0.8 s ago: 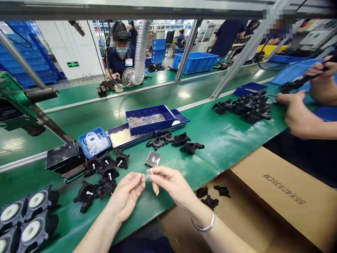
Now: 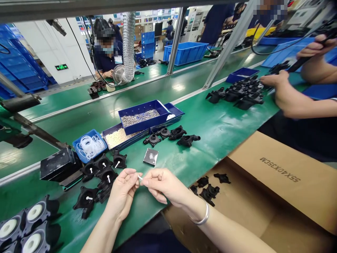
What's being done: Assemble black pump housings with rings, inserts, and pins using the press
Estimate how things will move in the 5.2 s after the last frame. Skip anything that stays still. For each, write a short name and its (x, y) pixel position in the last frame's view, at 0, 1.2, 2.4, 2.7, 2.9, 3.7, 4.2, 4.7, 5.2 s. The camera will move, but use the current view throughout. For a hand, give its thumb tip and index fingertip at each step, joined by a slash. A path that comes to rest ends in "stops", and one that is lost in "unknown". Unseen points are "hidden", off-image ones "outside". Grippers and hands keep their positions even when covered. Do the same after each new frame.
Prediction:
black pump housing: (153, 138) (144, 171) (135, 174) (135, 171) (136, 173) (139, 148) (154, 152) (132, 174) (124, 172)
white plastic pin: (140, 178) (152, 163) (139, 176) (139, 178) (140, 172) (145, 153) (140, 161) (135, 170) (130, 177)
left hand: (138, 174)/(135, 172) (152, 172)/(144, 155) (129, 170)/(131, 159) (134, 178)/(134, 163) (135, 179)/(138, 163) (142, 146)/(140, 137) (154, 157)/(160, 146) (134, 175)/(131, 169) (118, 137)/(117, 138)
right hand: (142, 180)/(145, 187) (156, 165)/(156, 171) (142, 176)/(140, 185) (141, 177)/(142, 187) (140, 176)/(141, 185) (164, 155)/(158, 161) (173, 157)/(169, 162) (174, 110)/(172, 117) (158, 115)/(159, 112)

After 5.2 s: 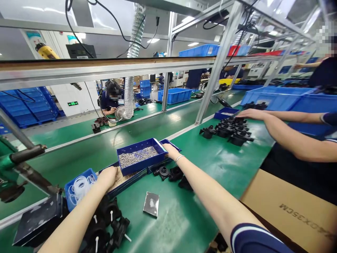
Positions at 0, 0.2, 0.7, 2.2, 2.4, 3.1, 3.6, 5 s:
black pump housing: (163, 171) (163, 171) (163, 171) (163, 171) (163, 171) (163, 171) (152, 201) (135, 223)
white plastic pin: hidden hidden (177, 141) (154, 248) (156, 248) (158, 220) (159, 202) (140, 229)
left hand: (116, 177)/(115, 177) (116, 176)/(116, 178) (115, 171)/(114, 174) (151, 251)/(154, 248) outside/(152, 251) (161, 250)/(151, 210) (157, 230)/(144, 195) (128, 227)/(129, 207)
right hand: (158, 152)/(159, 148) (158, 149)/(159, 146) (172, 140)/(173, 144) (154, 245)/(159, 251) (154, 249)/outside (164, 188)/(164, 191) (161, 202)/(160, 202) (145, 233)/(146, 246)

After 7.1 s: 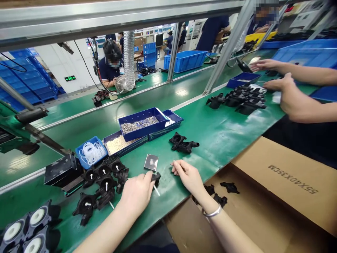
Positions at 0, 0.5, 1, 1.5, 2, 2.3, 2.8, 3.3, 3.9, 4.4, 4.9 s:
black pump housing: (154, 179) (126, 166) stops
black pump housing: (177, 140) (177, 140) (177, 140) (177, 140) (177, 140) (177, 140) (177, 140) (177, 140) (176, 140) (164, 158) (141, 176)
white plastic pin: (156, 190) (126, 168) stops
white plastic pin: hidden hidden hidden (170, 106) (157, 145) (148, 178) (146, 183) (150, 187) (178, 128) (177, 148) (149, 174)
left hand: (152, 178)/(150, 172) (121, 158)/(122, 160) (125, 144)/(122, 141) (117, 139)/(120, 139) (147, 180)/(147, 177) (146, 183)/(147, 182) (146, 187)/(145, 187) (148, 191)/(150, 187) (156, 197)/(153, 174) (158, 179)/(145, 156) (147, 180)/(141, 162)
right hand: (174, 162)/(172, 168) (166, 138)/(164, 146) (158, 118)/(159, 114) (165, 105)/(166, 107) (156, 148)/(157, 147) (152, 174)/(153, 174) (149, 182)/(152, 184) (151, 187)/(153, 190) (178, 127)/(180, 130) (178, 149)/(176, 152) (155, 174)/(153, 176)

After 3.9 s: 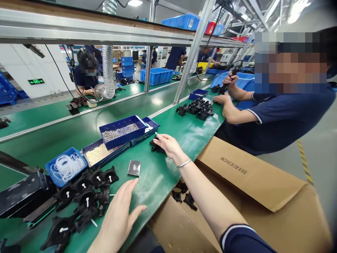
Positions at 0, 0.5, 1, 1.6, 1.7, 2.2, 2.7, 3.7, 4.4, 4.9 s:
black pump housing: (156, 145) (147, 163) (126, 184) (126, 184) (126, 183) (125, 181) (126, 178) (136, 163) (118, 184) (118, 184)
white plastic pin: (156, 134) (156, 152) (133, 180) (130, 185) (129, 184) (127, 184) (132, 176) (140, 171) (118, 187) (118, 187)
left hand: (141, 203)/(138, 180) (142, 184)/(129, 163) (132, 187)/(125, 170) (128, 188)/(126, 171) (128, 189)/(128, 170) (125, 189)/(127, 169) (127, 175)/(125, 163) (137, 168)/(133, 160) (94, 159)/(97, 162) (105, 153)/(102, 154)
right hand: (156, 134)/(159, 136) (157, 153)/(156, 156) (139, 179)/(138, 182) (136, 187)/(132, 190) (136, 187)/(134, 193) (133, 185)/(131, 192) (137, 171)/(136, 178) (156, 161)/(153, 167) (142, 125)/(143, 123) (141, 126)/(143, 125)

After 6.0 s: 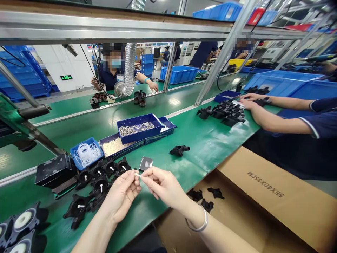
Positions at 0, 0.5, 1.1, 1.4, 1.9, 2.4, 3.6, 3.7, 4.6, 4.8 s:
black pump housing: (179, 150) (179, 150) (171, 152) (143, 171) (135, 175) (136, 172) (148, 148) (150, 156) (133, 201) (144, 180)
white plastic pin: (138, 175) (144, 178) (174, 153) (157, 176) (140, 181) (138, 178) hidden hidden (138, 213) (149, 189)
small square metal plate: (146, 164) (146, 164) (146, 164) (146, 164) (146, 164) (146, 164) (146, 164) (146, 163) (145, 160) (153, 156)
left hand: (137, 172)/(138, 173) (143, 172)/(143, 179) (152, 175)/(156, 172) (132, 165)/(146, 162) (125, 166)/(136, 161) (132, 172)/(138, 164) (151, 155)/(153, 143) (150, 158)/(153, 149) (133, 203)/(136, 188) (139, 183)/(147, 175)
right hand: (142, 177)/(143, 181) (146, 179)/(146, 186) (179, 153)/(175, 155) (159, 179)/(155, 180) (143, 182)/(142, 188) (142, 179)/(143, 190) (172, 160)/(167, 167) (174, 160)/(170, 167) (146, 162)/(141, 155) (151, 157)/(150, 151)

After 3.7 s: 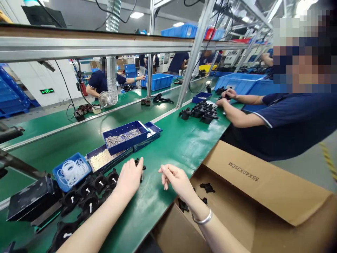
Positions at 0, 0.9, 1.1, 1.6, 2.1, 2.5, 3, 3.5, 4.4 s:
black pump housing: (140, 167) (125, 220) (136, 194) (132, 187) (127, 183) (125, 181) (131, 176) (125, 187) (125, 187)
white plastic pin: hidden (133, 232) (142, 201) hidden hidden hidden hidden hidden hidden
small square metal plate: (136, 174) (136, 171) (143, 165) (148, 162) stops
bunch of black housings with pins: (84, 207) (84, 207) (84, 207) (84, 207) (102, 203) (105, 197) (110, 193) stops
left hand: (140, 168)/(143, 158) (126, 222)/(128, 204) (132, 197)/(139, 186) (88, 247)/(59, 225) (104, 227)/(88, 201) (101, 220)/(86, 195) (108, 229)/(91, 201) outside outside
right hand: (162, 167)/(160, 175) (137, 172)/(132, 166) (142, 167)/(141, 160) (136, 184)/(136, 170) (123, 186)/(124, 173) (122, 191)/(123, 175) (138, 179)/(138, 167) (113, 217)/(109, 205) (106, 217)/(110, 213)

